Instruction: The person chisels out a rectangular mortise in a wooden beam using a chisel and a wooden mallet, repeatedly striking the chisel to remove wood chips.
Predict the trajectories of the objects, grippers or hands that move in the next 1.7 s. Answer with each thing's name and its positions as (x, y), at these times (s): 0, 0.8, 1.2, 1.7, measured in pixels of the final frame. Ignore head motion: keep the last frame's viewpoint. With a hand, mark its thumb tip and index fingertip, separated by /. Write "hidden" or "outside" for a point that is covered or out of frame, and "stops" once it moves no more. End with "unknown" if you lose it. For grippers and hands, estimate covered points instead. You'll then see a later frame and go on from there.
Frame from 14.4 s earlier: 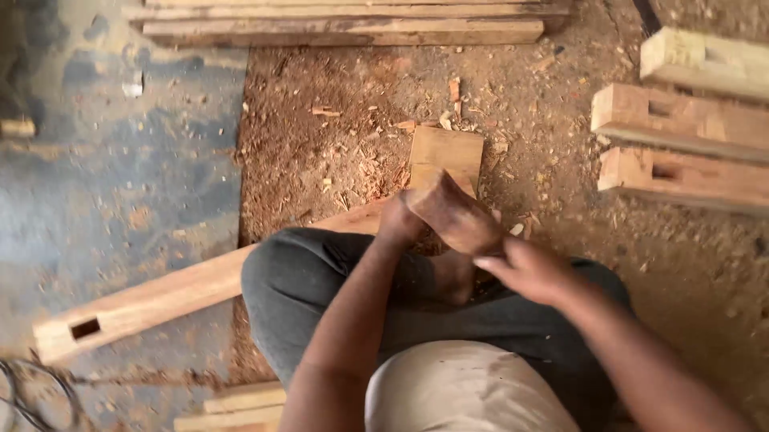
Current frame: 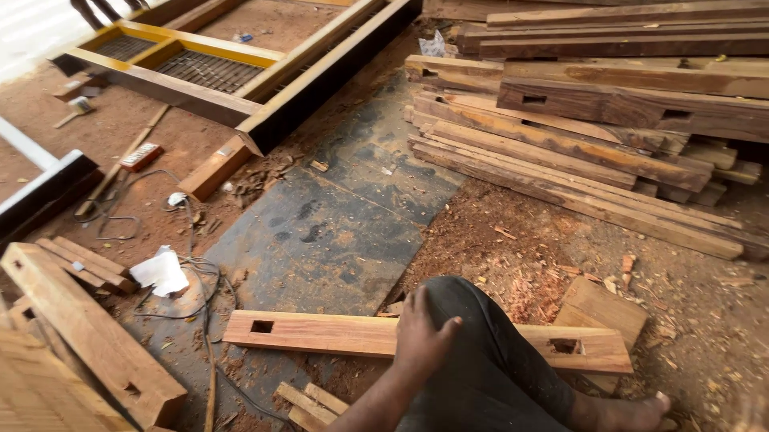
chisel with red-ringed handle: hidden (594, 349) (574, 351) (574, 352)
left hand: (461, 321)/(428, 290) (608, 368)/(600, 355) (603, 375)/(576, 362) (604, 378)/(574, 362)

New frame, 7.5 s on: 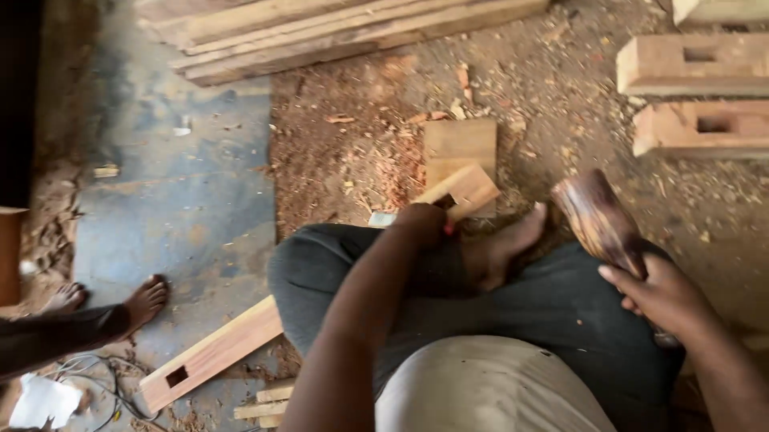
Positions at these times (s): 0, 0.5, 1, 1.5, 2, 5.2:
wooden mallet: (607, 238) (606, 237) (606, 236) (614, 225) (506, 167) hidden
chisel with red-ringed handle: (427, 224) (423, 187) (431, 192) (436, 194) (436, 190) (447, 181)
left hand: (454, 236)/(454, 210) (449, 192)/(436, 194) (463, 197)/(442, 202) (464, 197)/(443, 201) (458, 195)/(444, 200) (468, 182)/(454, 191)
right hand: (606, 272)/(618, 277) (603, 271)/(609, 275) (602, 268)/(611, 275) (606, 263)/(603, 266) (525, 220)/(526, 225) unknown

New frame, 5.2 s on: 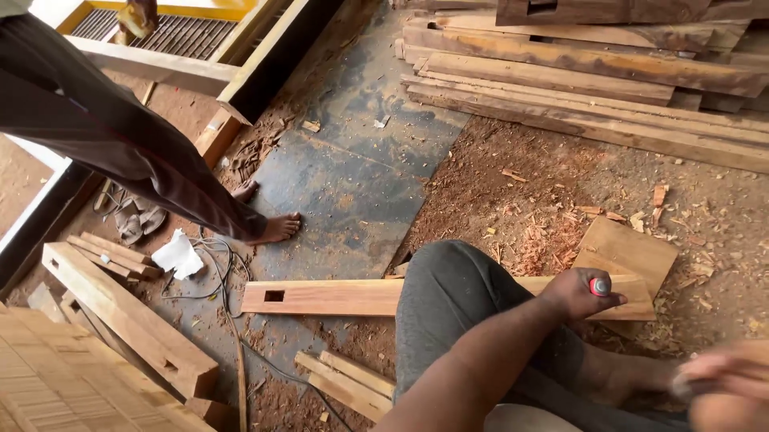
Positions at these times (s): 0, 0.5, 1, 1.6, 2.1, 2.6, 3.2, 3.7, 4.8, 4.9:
wooden mallet: hidden (693, 323) (718, 428) outside outside outside outside (622, 317) (647, 318) (642, 306)
chisel with red-ringed handle: (597, 287) (582, 285) (531, 262) (597, 272) (550, 294) (556, 297) (558, 299) hidden hidden hidden
left hand: (621, 301)/(598, 300) (610, 301)/(586, 300) (548, 261)/(553, 262) (608, 288)/(613, 272) (568, 313)/(571, 302) (576, 315)/(575, 307) (578, 317)/(576, 309) (571, 290)/(573, 286) (587, 299)/(598, 295) (592, 300)/(597, 295)

